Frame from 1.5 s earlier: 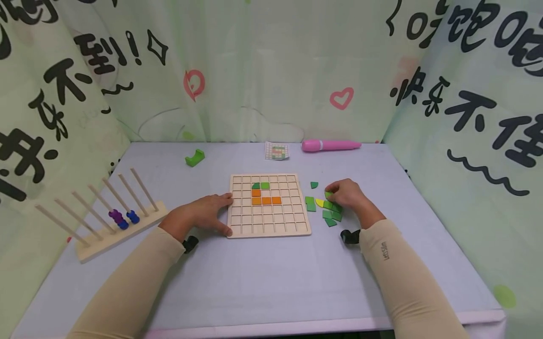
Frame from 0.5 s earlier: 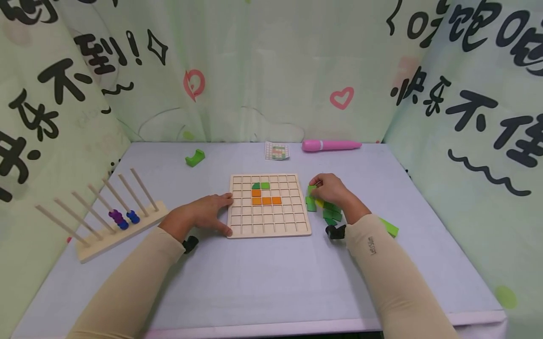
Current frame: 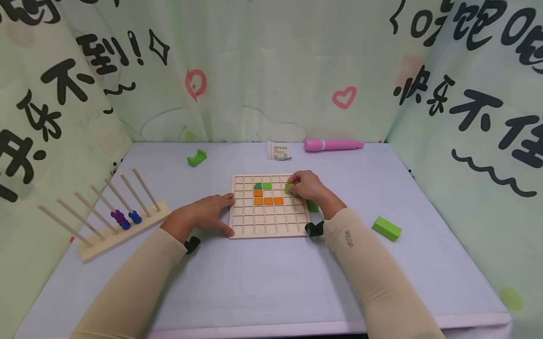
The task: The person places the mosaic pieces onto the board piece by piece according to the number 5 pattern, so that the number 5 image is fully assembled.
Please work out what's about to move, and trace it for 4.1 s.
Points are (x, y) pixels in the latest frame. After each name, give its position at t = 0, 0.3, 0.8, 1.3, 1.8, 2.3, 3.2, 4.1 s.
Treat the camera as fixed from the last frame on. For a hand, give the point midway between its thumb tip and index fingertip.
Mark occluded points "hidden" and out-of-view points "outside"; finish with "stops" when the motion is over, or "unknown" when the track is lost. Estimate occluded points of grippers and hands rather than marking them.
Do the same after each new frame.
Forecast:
light green square tile: (289, 188) (280, 184) stops
light green square tile: (312, 201) (312, 201) (312, 201) (312, 201) (312, 201) (312, 201) (313, 201) (307, 190)
right hand: (296, 186) (287, 182) (283, 183) (283, 183) (287, 181) (312, 190) (320, 200) (314, 189)

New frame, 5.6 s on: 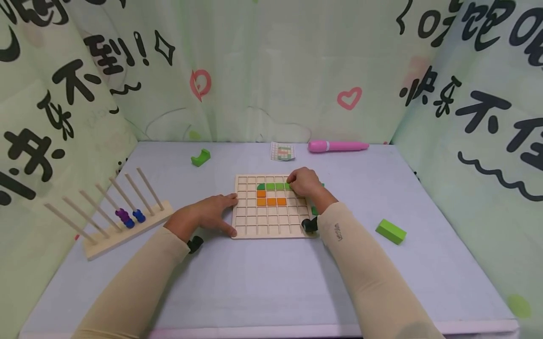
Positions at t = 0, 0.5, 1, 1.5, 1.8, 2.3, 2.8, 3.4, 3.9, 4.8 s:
yellow quarter-circle tile: (326, 208) (326, 208) (325, 207) (325, 206) (324, 206) (316, 201) (297, 197) (291, 201) stops
right hand: (296, 183) (311, 188) (326, 202) (329, 206) (329, 207) (322, 201) (304, 199) (298, 199) (297, 200) (320, 204)

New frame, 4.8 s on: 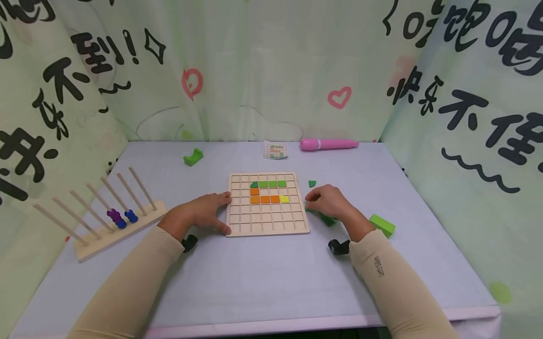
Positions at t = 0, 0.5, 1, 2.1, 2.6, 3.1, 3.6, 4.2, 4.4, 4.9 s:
green square tile: hidden (309, 207) (310, 205) (285, 206) stops
right hand: (312, 201) (317, 206) (318, 204) (294, 203) (292, 204) (304, 199) (330, 206) (330, 213) stops

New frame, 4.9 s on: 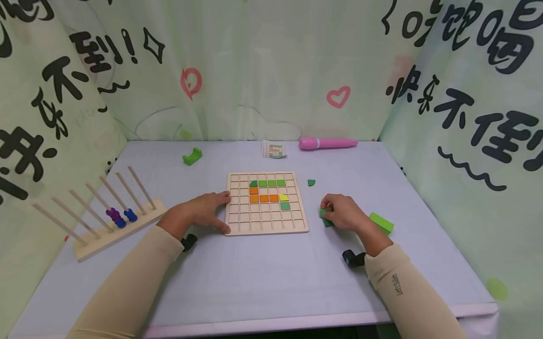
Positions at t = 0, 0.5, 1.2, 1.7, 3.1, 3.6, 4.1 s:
green square tile: (322, 213) (296, 209) (285, 215) stops
dark green quarter-circle tile: (311, 183) (311, 183) (311, 183) (311, 183) (311, 184) (304, 190) (288, 220)
right hand: (329, 210) (304, 206) (292, 211) (292, 211) (319, 183) (312, 187) (296, 215)

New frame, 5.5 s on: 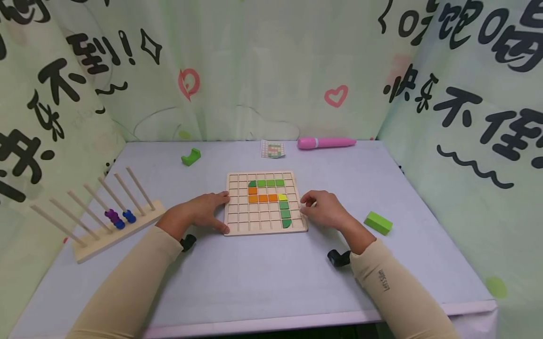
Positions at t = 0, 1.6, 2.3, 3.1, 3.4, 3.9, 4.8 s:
green square tile: hidden (316, 207) (276, 222) stops
right hand: (308, 205) (322, 205) (285, 218) (282, 222) (282, 222) (311, 209) (340, 214)

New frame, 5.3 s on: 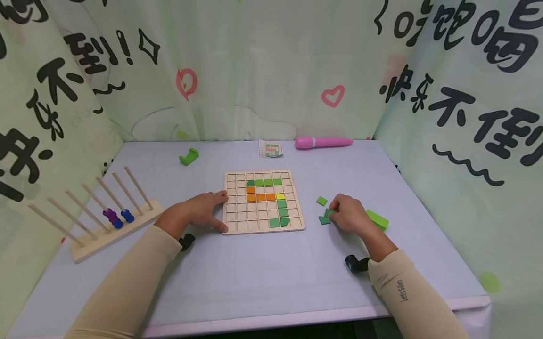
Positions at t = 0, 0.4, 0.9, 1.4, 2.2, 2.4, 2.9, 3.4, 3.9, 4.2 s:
green square tile: (328, 214) (314, 208) (287, 211) (264, 222) stops
right hand: (337, 210) (321, 206) (292, 211) (273, 220) (270, 221) (270, 221) (282, 215) (319, 214) (333, 220) (330, 219)

